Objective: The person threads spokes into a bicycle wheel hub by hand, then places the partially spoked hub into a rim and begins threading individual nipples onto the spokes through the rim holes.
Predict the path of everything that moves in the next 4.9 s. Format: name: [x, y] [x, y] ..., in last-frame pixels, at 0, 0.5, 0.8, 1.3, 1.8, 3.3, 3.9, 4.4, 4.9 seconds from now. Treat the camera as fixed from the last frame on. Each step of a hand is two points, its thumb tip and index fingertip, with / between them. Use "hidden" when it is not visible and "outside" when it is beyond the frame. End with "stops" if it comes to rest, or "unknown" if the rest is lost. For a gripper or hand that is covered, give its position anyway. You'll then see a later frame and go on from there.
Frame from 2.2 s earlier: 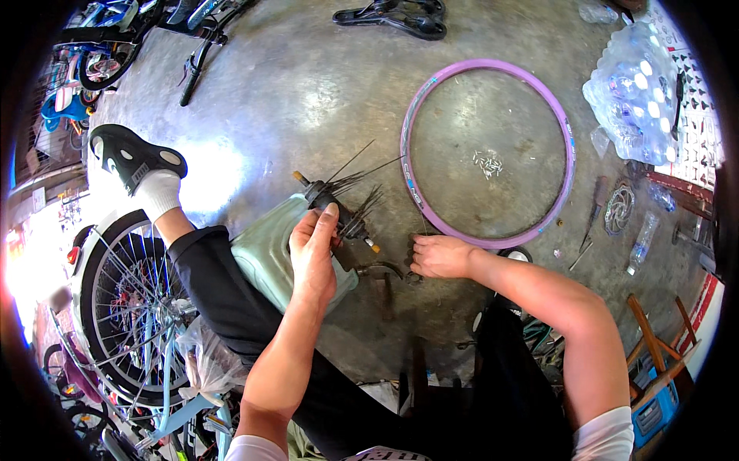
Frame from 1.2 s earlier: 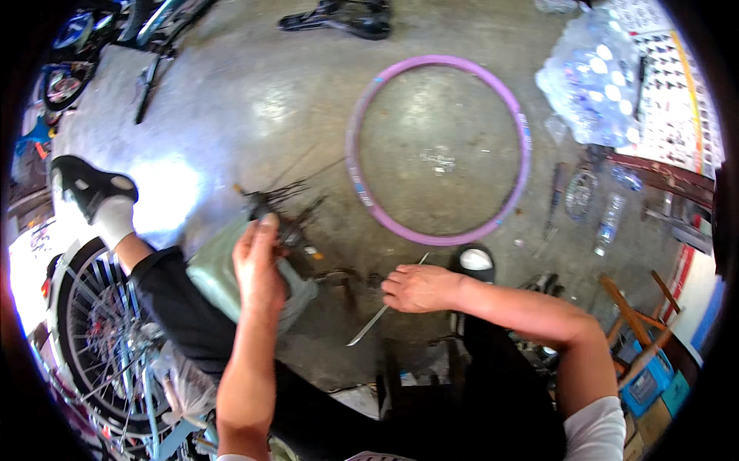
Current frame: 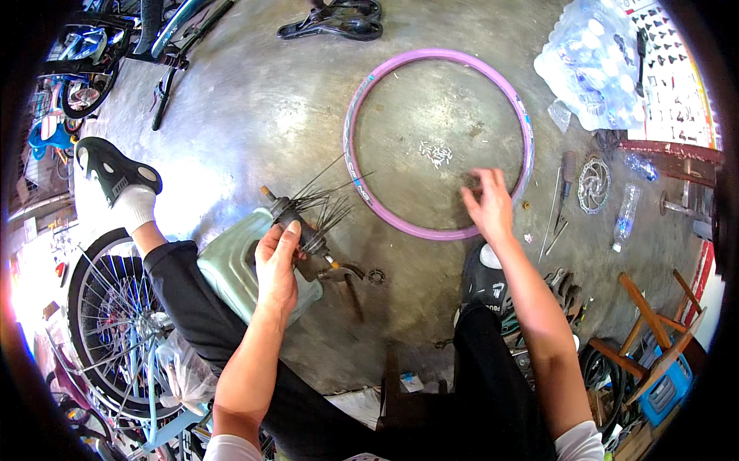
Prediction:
pile of silver spoke nipples: [435, 153] [431, 150] [431, 149] [433, 147] [445, 154] [412, 137] [417, 147] stops
left hand: [291, 225]/[303, 228] [302, 228]/[313, 228] [303, 228]/[313, 227] [307, 230]/[316, 230] [304, 229]/[315, 230] [304, 230]/[314, 229] [298, 227]/[309, 226] [295, 225]/[307, 226] [292, 224]/[303, 225]
right hand: [468, 191]/[476, 173] [444, 165]/[445, 151] [446, 163]/[446, 153] [443, 159]/[448, 152] [475, 154]/[463, 159] [419, 149]/[431, 141] [477, 153]/[478, 143] [450, 138]/[455, 126] [480, 173]/[492, 160]

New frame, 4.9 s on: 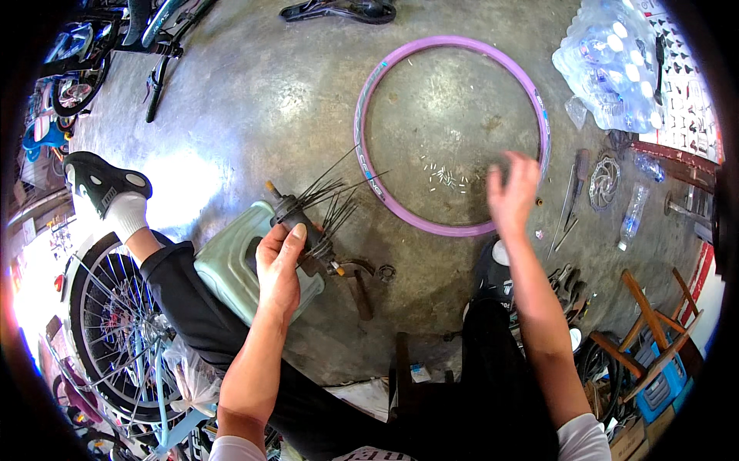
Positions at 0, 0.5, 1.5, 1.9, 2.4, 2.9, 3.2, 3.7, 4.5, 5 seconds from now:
black wheel hub with spokes: [303, 228] [305, 227] [306, 226] [308, 228] [308, 229] [313, 231] [311, 232] [314, 231] [320, 233] [323, 234]
purple bicycle rim: [451, 136] [451, 136] [460, 128] [486, 93] [477, 78] [471, 72] [468, 32] [464, 34] [469, 63] [470, 87]
left hand: [300, 227]/[312, 226] [300, 228]/[311, 225] [303, 229]/[316, 227] [306, 230]/[317, 229] [306, 231]/[317, 228] [308, 233]/[319, 230] [309, 235]/[319, 231] [311, 233]/[323, 232] [317, 235]/[328, 232] [321, 237]/[331, 233]
right hand: [496, 169]/[508, 156] [558, 154]/[561, 161] [547, 169]/[551, 176] [567, 130]/[564, 140] [560, 113]/[556, 122] [555, 128]/[550, 139] [544, 87]/[536, 95] [488, 114]/[494, 95] [487, 156]/[475, 139] [485, 182]/[474, 164]

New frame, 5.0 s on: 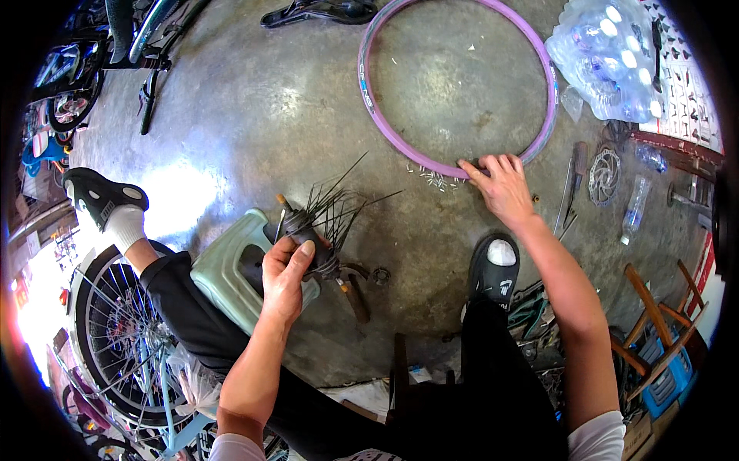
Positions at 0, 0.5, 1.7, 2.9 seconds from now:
black wheel hub with spokes: [311, 242] [310, 242] [316, 243] [287, 238]
purple bicycle rim: [457, 83] [457, 85] [460, 77] [442, 118]
left hand: [308, 245]/[319, 240] [307, 246]/[318, 241] [313, 248]/[323, 242] [279, 239]/[292, 238]
right hand: [477, 180]/[464, 162] [485, 180]/[472, 165] [510, 170]/[489, 152] [440, 218]/[432, 205]

